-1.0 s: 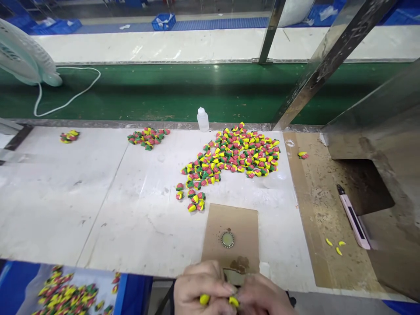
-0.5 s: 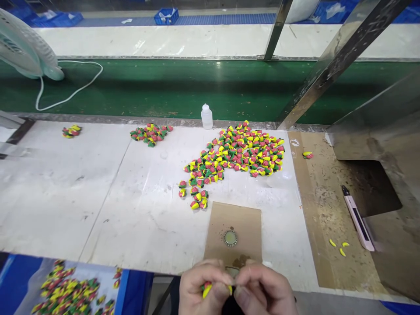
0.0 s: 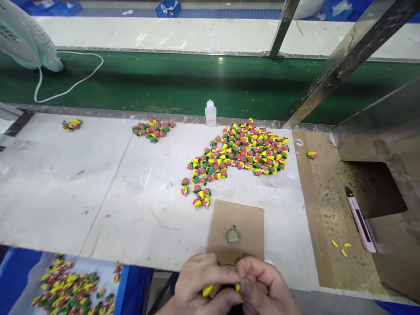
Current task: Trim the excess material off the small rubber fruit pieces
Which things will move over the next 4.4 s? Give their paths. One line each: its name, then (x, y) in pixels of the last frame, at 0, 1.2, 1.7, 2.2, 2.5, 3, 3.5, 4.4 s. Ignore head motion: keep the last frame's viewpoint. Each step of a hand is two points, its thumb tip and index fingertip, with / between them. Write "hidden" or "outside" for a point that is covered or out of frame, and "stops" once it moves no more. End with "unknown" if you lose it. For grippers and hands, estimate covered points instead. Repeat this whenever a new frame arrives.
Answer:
red, yellow and green rubber fruit piece: (209, 290) (193, 271) (213, 296) (215, 291) (220, 292) (224, 295) (226, 293) (230, 307)
tiny yellow rubber banana: (238, 287) (227, 253) (225, 269) (223, 288) (226, 290) (232, 289) (235, 293) hidden
left hand: (237, 302)/(242, 278) (197, 294)/(188, 265) outside/(206, 279) (214, 314)/(211, 276) outside/(211, 279) outside/(217, 278) outside/(224, 277) outside/(222, 283)
right hand: (242, 274)/(237, 286) (238, 255)/(230, 258) unknown

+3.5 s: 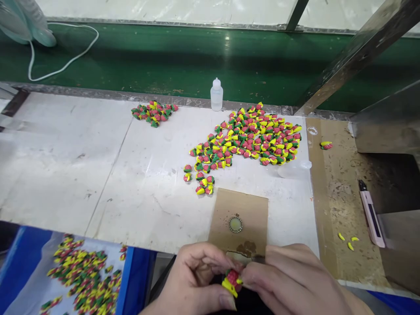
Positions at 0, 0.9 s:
red, yellow and green rubber fruit piece: (231, 282) (234, 295)
left hand: (237, 311)/(229, 266) outside/(227, 272)
right hand: (255, 277)/(243, 286) (250, 291)/(233, 290)

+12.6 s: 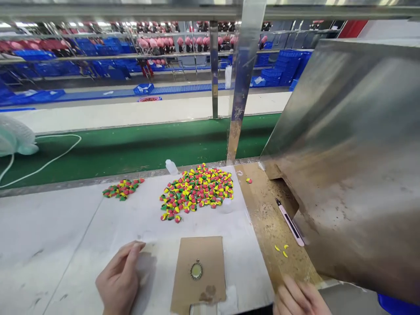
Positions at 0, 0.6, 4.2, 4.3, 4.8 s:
red, yellow and green rubber fruit piece: hidden hidden outside (160, 306) outside
tiny yellow rubber banana: hidden hidden (200, 309) (200, 285) (196, 283)
left hand: (137, 245)/(139, 249) (141, 245)/(143, 251) outside/(190, 295) (161, 308)/(180, 285) outside/(157, 314)

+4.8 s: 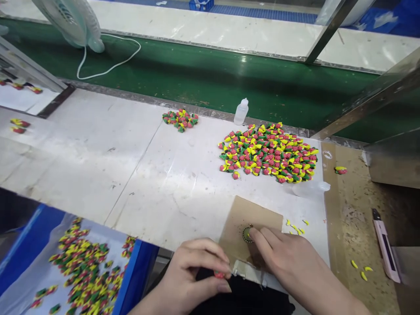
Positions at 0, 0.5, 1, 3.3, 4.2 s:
red, yellow and green rubber fruit piece: (220, 275) (229, 275) (230, 240) (251, 282) (258, 283)
tiny yellow rubber banana: (266, 254) (267, 253) (270, 257) (264, 286) (266, 281)
left hand: (233, 286)/(233, 269) (235, 307)/(226, 264) (231, 238)/(227, 234) (261, 312)/(249, 271) (267, 304)/(250, 268)
right hand: (276, 243)/(251, 237) (274, 255)/(270, 262) (276, 252)/(266, 263) (278, 289)/(268, 299) (278, 277)/(269, 289)

